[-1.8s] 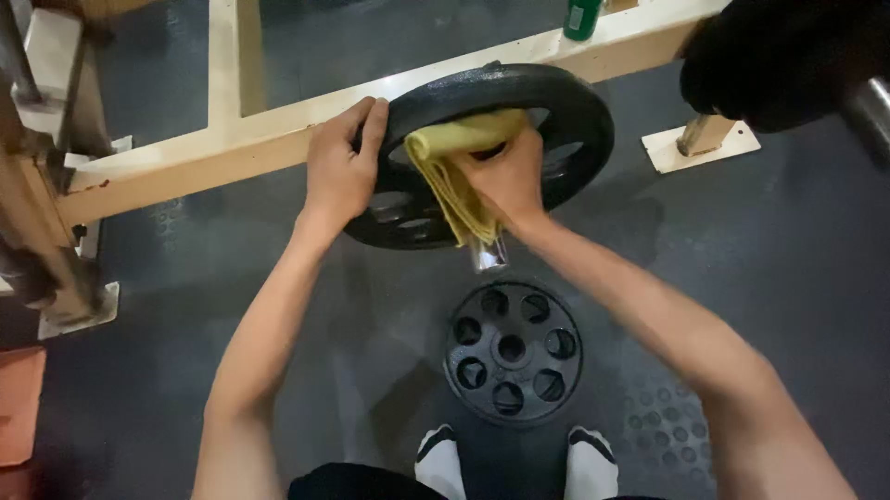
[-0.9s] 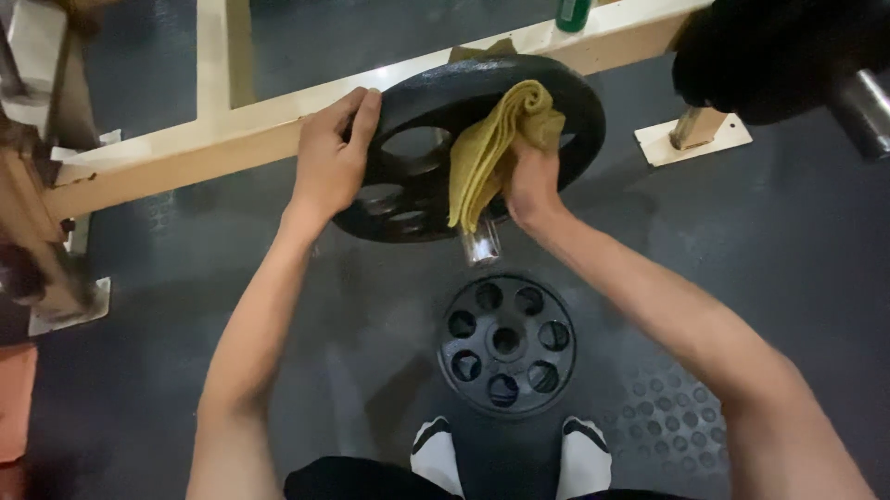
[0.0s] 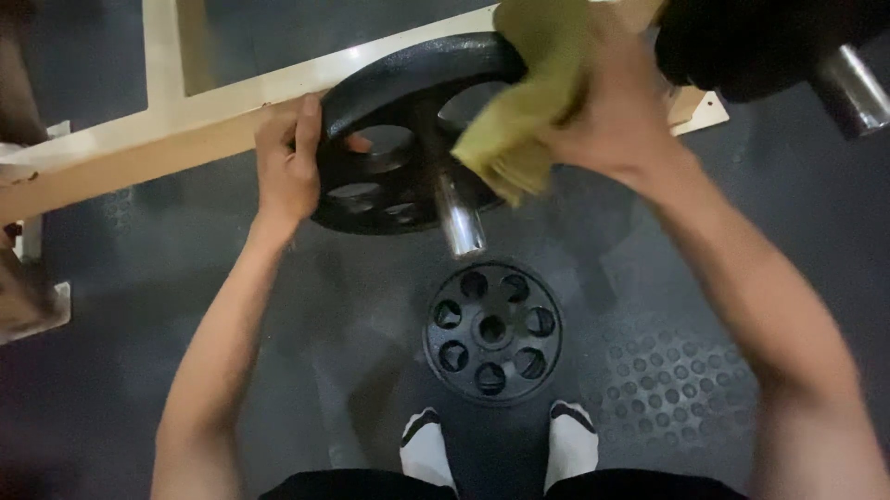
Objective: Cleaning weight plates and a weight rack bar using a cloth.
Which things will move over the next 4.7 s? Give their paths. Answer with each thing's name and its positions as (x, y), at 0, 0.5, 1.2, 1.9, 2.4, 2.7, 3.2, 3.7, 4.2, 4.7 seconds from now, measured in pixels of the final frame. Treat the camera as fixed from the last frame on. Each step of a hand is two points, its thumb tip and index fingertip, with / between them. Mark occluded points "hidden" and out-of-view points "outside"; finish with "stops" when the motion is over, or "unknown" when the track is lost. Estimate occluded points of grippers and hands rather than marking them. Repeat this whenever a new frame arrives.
yellow cloth: (528, 97) (467, 101) (581, 92) (483, 169) (517, 140) (510, 137) (476, 165) (519, 160) (495, 158) (425, 167)
large black weight plate with holes: (434, 136) (440, 156) (445, 142) (446, 143) (447, 146) (446, 146) (447, 145) (455, 142) (455, 147) (438, 151)
left hand: (310, 105)/(329, 126) (431, 84)/(409, 77) (404, 129)/(372, 104) (384, 119)/(353, 94) (383, 120)/(354, 97) (383, 124)/(358, 99) (381, 123)/(352, 99) (376, 129)/(349, 103) (372, 134)/(352, 121) (355, 134)/(335, 121)
right hand: (536, 124)/(573, 25) (465, 118)/(477, 55) (532, 93)/(554, 39) (471, 167)/(502, 127) (523, 117)/(515, 106) (510, 120)/(530, 103) (442, 177)/(463, 135) (510, 209)/(507, 176) (451, 185)/(424, 133) (423, 188)/(423, 153)

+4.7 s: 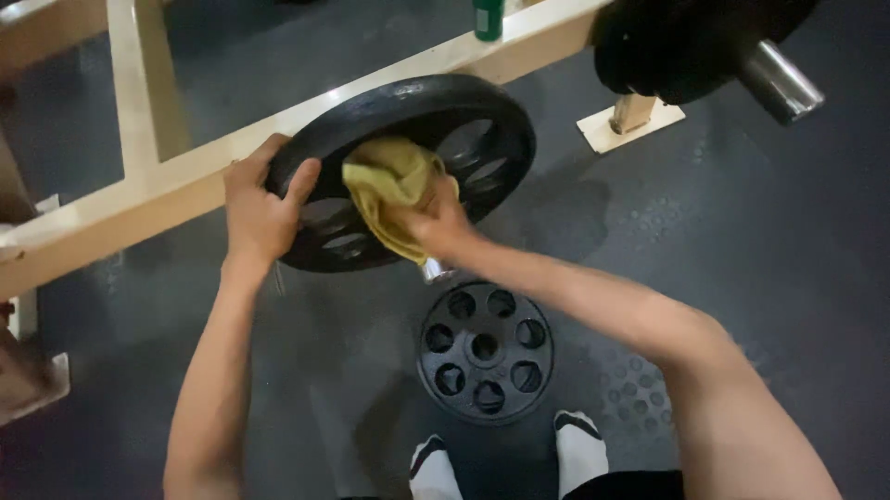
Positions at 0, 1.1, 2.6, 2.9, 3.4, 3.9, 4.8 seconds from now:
yellow cloth: (392, 187) (448, 162) (485, 177) (499, 171) (475, 162) (475, 149) (518, 137)
large black weight plate with holes: (400, 172) (404, 166) (414, 150) (414, 149) (420, 153) (418, 145) (414, 156)
left hand: (319, 163)/(300, 152) (302, 182)/(290, 170) (334, 147)/(328, 134) (315, 155)/(313, 130) (325, 156)/(323, 139) (325, 156)/(324, 137) (319, 152)/(323, 153)
right hand: (392, 207)/(390, 175) (426, 202)/(394, 150) (478, 221)/(446, 175) (484, 206)/(464, 167) (470, 194)/(470, 157) (431, 174)/(396, 130) (484, 193)/(457, 197)

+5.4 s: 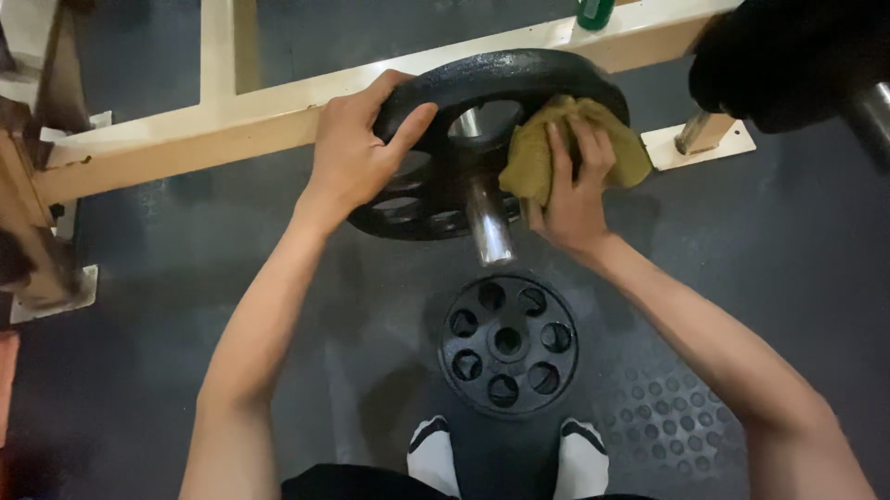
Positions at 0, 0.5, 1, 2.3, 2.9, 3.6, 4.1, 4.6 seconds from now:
yellow cloth: (570, 146) (543, 150) (535, 134) (547, 160) (534, 154) (536, 113) (510, 137) (490, 178)
large black weight plate with holes: (484, 144) (486, 144) (453, 141) (461, 138) (463, 121) (470, 122) (466, 120) (474, 124)
left hand: (431, 111)/(417, 87) (396, 124)/(383, 105) (339, 142)/(340, 127) (347, 167)/(332, 156) (332, 114)/(362, 135) (376, 76)/(385, 88) (378, 83)/(380, 92) (367, 79)/(373, 95)
right hand: (534, 183)/(553, 126) (496, 190)/(486, 125) (525, 181)/(487, 129) (539, 162)/(543, 122) (536, 195)/(535, 119) (479, 144)/(462, 122) (448, 154)/(438, 98) (532, 163)/(527, 135)

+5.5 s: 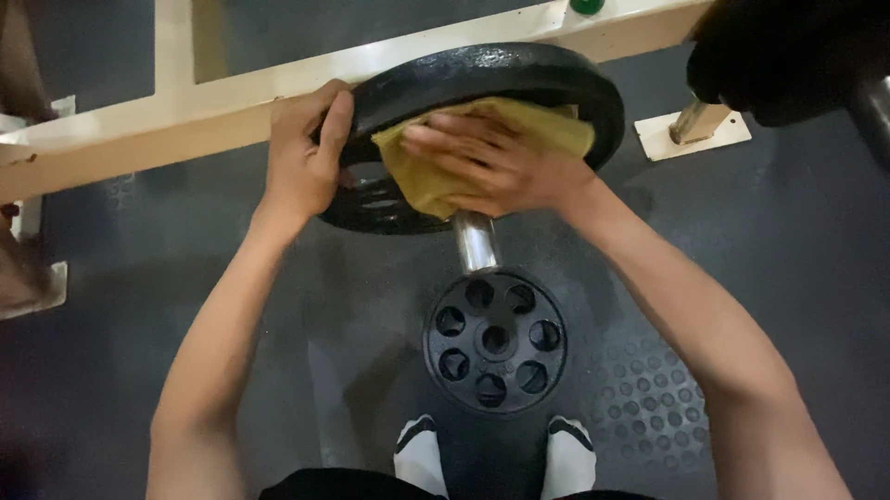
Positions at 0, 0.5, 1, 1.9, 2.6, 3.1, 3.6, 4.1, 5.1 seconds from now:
yellow cloth: (480, 153) (533, 147) (510, 170) (605, 153) (555, 158) (533, 158) (515, 162) (515, 154) (529, 155)
left hand: (347, 98)/(347, 112) (344, 84)/(352, 113) (342, 83)/(344, 105) (337, 87)/(338, 111) (348, 79)/(345, 97) (364, 131)/(353, 111) (335, 147)/(325, 118) (344, 149)/(337, 141) (350, 151)/(352, 134)
right hand: (448, 194)/(419, 146) (502, 185)/(528, 126) (488, 151)/(510, 126) (533, 151)/(525, 107) (553, 183)/(560, 151) (536, 176)/(549, 103) (468, 196)/(491, 106) (476, 212)/(498, 110) (517, 183)/(512, 141)

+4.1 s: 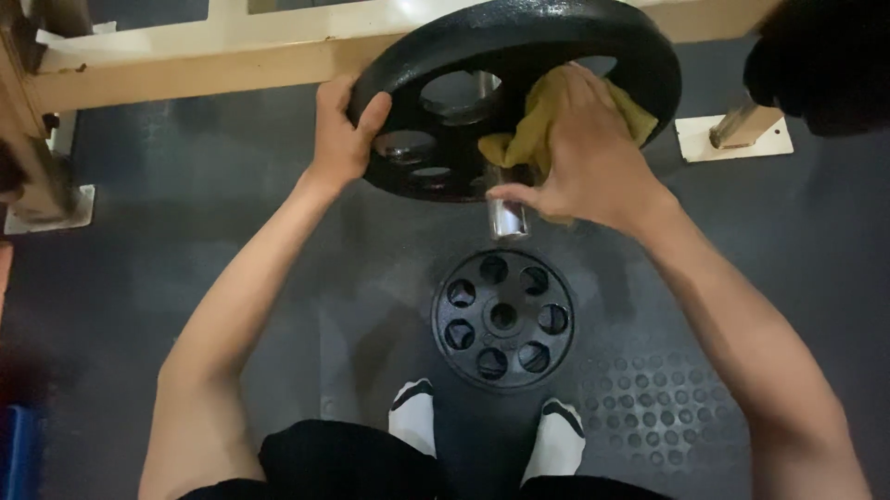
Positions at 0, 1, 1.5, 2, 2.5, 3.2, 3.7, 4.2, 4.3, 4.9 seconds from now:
yellow cloth: (559, 128) (571, 133) (569, 137) (567, 137) (555, 129) (539, 140) (552, 133) (546, 150) (550, 149) (685, 164)
large black weight plate with holes: (509, 100) (517, 102) (526, 108) (509, 101) (510, 98) (498, 98) (504, 112) (507, 134) (508, 133) (522, 136)
left hand: (386, 98)/(377, 91) (394, 100)/(395, 86) (402, 108)/(389, 91) (378, 106)/(383, 74) (372, 115)/(383, 74) (376, 107)/(381, 97) (378, 112)/(375, 83) (526, 85)/(510, 28) (522, 86)/(501, 31) (507, 94)/(488, 55)
right hand: (508, 182)/(550, 79) (552, 160)/(556, 116) (498, 144)/(543, 90) (535, 159)/(559, 104) (517, 155)/(544, 108) (503, 150)/(531, 104) (524, 166)/(541, 98) (523, 133)/(549, 125) (534, 137)/(550, 121) (626, 158)/(684, 116)

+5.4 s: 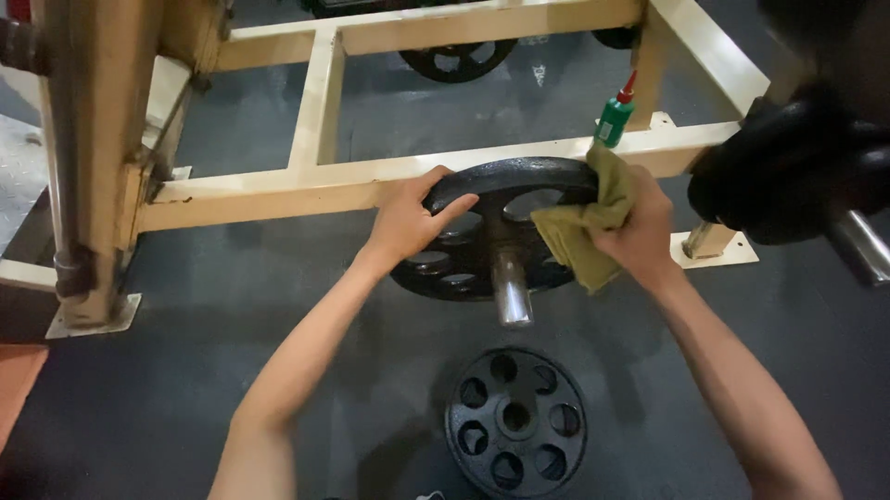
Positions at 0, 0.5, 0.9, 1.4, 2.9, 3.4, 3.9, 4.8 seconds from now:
yellow cloth: (587, 222) (606, 217) (595, 221) (570, 229) (606, 200) (556, 198) (552, 203) (548, 223)
large black weight plate with holes: (501, 229) (502, 231) (507, 223) (514, 220) (492, 216) (494, 216) (492, 215) (503, 209)
left hand: (475, 202)/(460, 183) (471, 200)/(454, 183) (468, 197)/(451, 178) (468, 201)/(453, 177) (442, 201)/(431, 174) (442, 198)/(433, 177) (443, 197)/(428, 179) (444, 198)/(433, 173)
right hand: (585, 214)/(605, 168) (590, 211)/(644, 176) (554, 254)/(551, 213) (532, 253)/(523, 206) (601, 228)/(597, 186) (540, 235)/(574, 155) (551, 197)/(574, 138) (511, 254)/(515, 200)

